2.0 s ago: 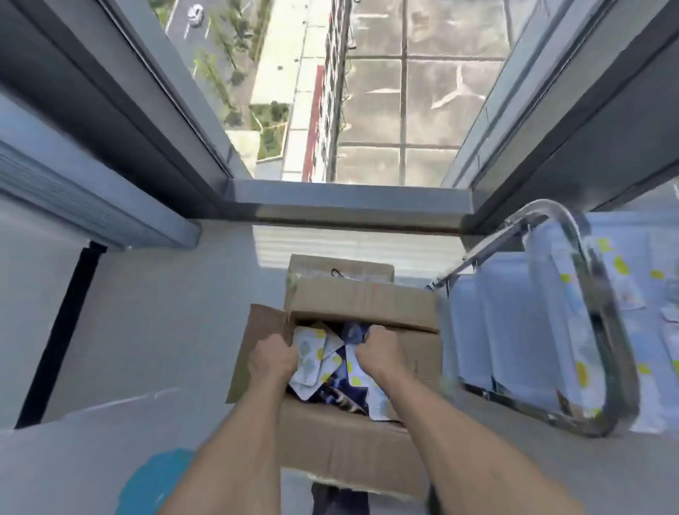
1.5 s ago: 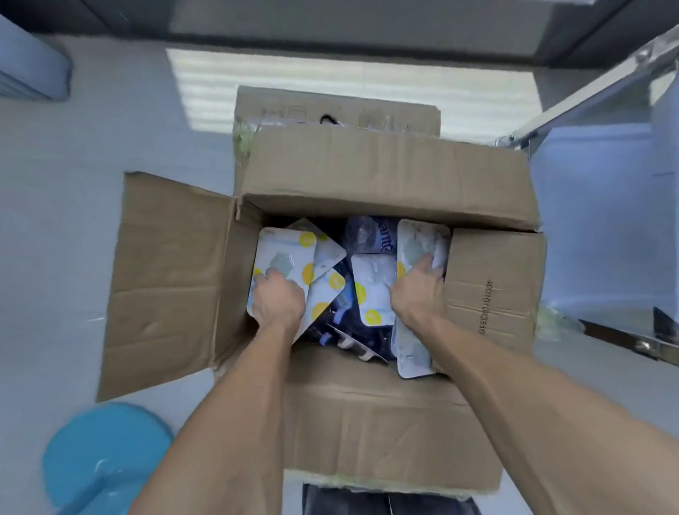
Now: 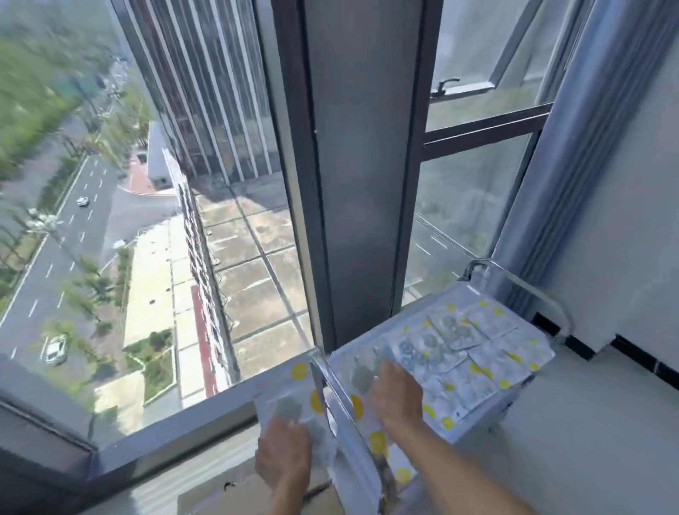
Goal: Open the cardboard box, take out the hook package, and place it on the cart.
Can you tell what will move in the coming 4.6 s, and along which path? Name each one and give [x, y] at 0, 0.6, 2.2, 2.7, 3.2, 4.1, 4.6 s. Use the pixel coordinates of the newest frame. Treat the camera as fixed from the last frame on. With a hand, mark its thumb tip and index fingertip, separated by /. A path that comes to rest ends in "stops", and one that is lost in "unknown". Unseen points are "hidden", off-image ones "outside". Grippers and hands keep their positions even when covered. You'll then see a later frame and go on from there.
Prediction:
pack of green leaf-shaped hooks: [292, 412] [376, 375] hidden hidden [371, 378] stops
pack of green hooks: [363, 377] [411, 344] hidden hidden [411, 353] stops
pack of blue flower-shaped hooks: hidden hidden outside outside [217, 437] [417, 421] [413, 409]
pack of blue flower-shaped hooks: hidden hidden outside outside [261, 363] [455, 395] [443, 379]
left hand: [295, 428]/[301, 430] [380, 370]/[377, 378] outside outside [219, 449]/[222, 452] [413, 429]/[412, 430] [407, 411]/[406, 417]
right hand: [379, 376]/[382, 371] [427, 338]/[423, 338] outside outside [266, 370]/[271, 387] [458, 393]/[457, 397] [443, 384]/[445, 386]

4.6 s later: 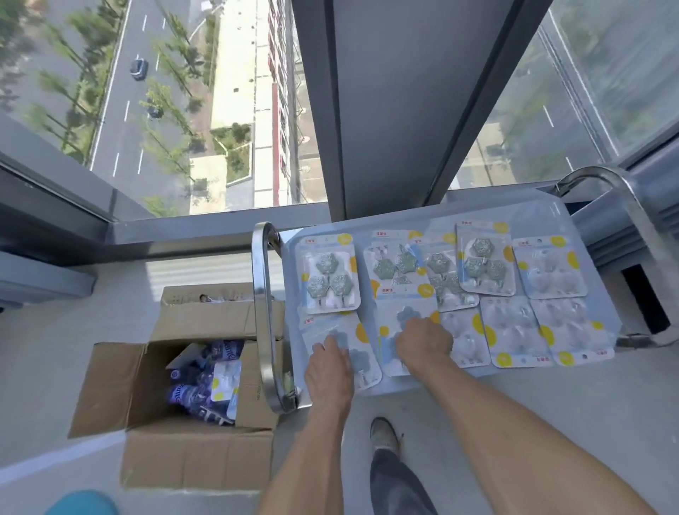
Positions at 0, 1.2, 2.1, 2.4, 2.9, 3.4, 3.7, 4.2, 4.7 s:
brown cardboard box: [196, 391] [196, 391] [198, 372] [199, 373] [200, 386] stops
pack of white hooks: [252, 360] [252, 360] [255, 362] [250, 374] [233, 379] [200, 383] [206, 380] [216, 388] [192, 406]
pack of round gray hooks: [286, 359] [286, 359] [286, 359] [286, 359] [281, 359] [279, 381] [270, 390] [262, 394] [239, 396]
left hand: [337, 346]/[335, 350] [173, 383]/[175, 381] [240, 367]/[245, 362] [236, 378]/[237, 379] [220, 389]/[216, 398] [184, 394]/[185, 404] [192, 392]/[195, 377] [205, 385]/[198, 388] [177, 402]/[175, 406]
right hand: [407, 332]/[411, 333] [213, 406]/[224, 398] [257, 399]/[265, 401] [260, 382]/[263, 373] [260, 361]/[269, 360] [261, 369]/[271, 367] [255, 381]/[262, 382] [252, 386]/[255, 390] [230, 392]/[231, 397]

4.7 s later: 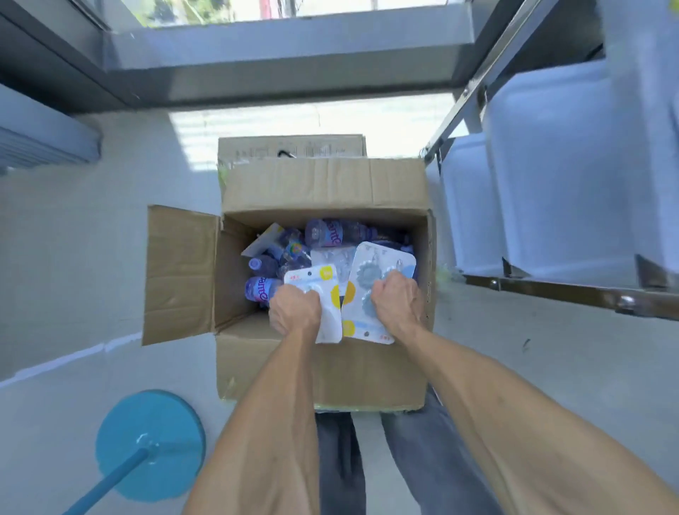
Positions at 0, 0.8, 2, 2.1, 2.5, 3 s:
pack of white hooks: [316, 301] hidden outside outside outside hidden
pack of round gray hooks: [377, 289] hidden outside stops

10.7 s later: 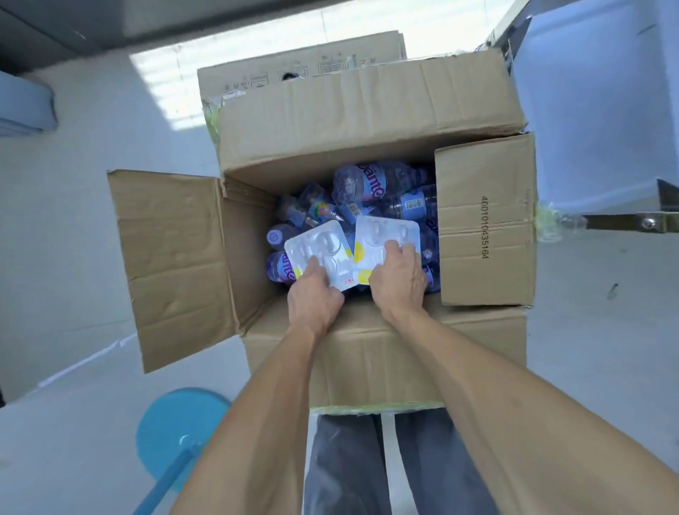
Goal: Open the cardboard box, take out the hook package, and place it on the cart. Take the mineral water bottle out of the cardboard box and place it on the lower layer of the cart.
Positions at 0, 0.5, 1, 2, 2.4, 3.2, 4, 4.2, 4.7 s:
left hand: [329, 292]/[325, 282] [326, 258]/[316, 266] [313, 269]/[305, 271] unknown
right hand: [392, 270]/[389, 247] [391, 250]/[402, 254] [389, 254]/[401, 256] unknown

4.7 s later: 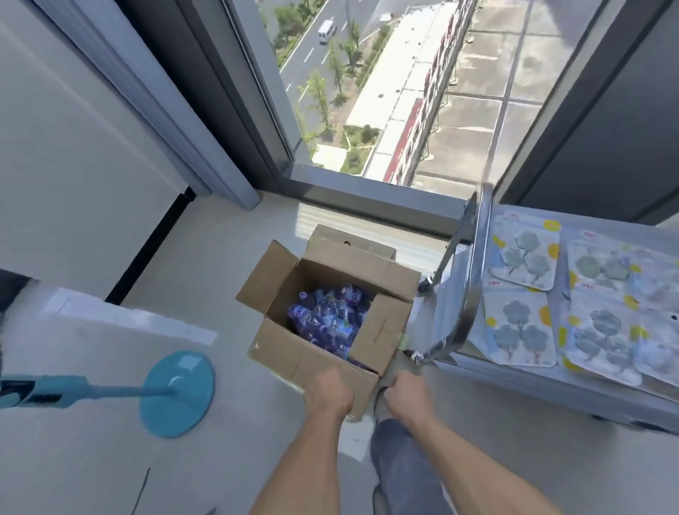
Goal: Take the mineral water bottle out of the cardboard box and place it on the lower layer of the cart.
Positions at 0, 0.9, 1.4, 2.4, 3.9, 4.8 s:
clear mineral water bottle with blue label: hidden [345, 312] [345, 312] [345, 312] [344, 327] [331, 320]
clear mineral water bottle with blue label: hidden hidden hidden [377, 336] [374, 348] [359, 350]
left hand: [337, 389]/[336, 386] [335, 340]/[335, 342] [349, 350]/[362, 349] [326, 355]/[329, 353] [336, 342]/[345, 329] [338, 332]/[336, 342]
right hand: [397, 392]/[391, 389] [371, 365]/[370, 367] [396, 327]/[392, 328] [379, 347]/[404, 328] [359, 351]/[381, 358] [360, 344]/[362, 349]

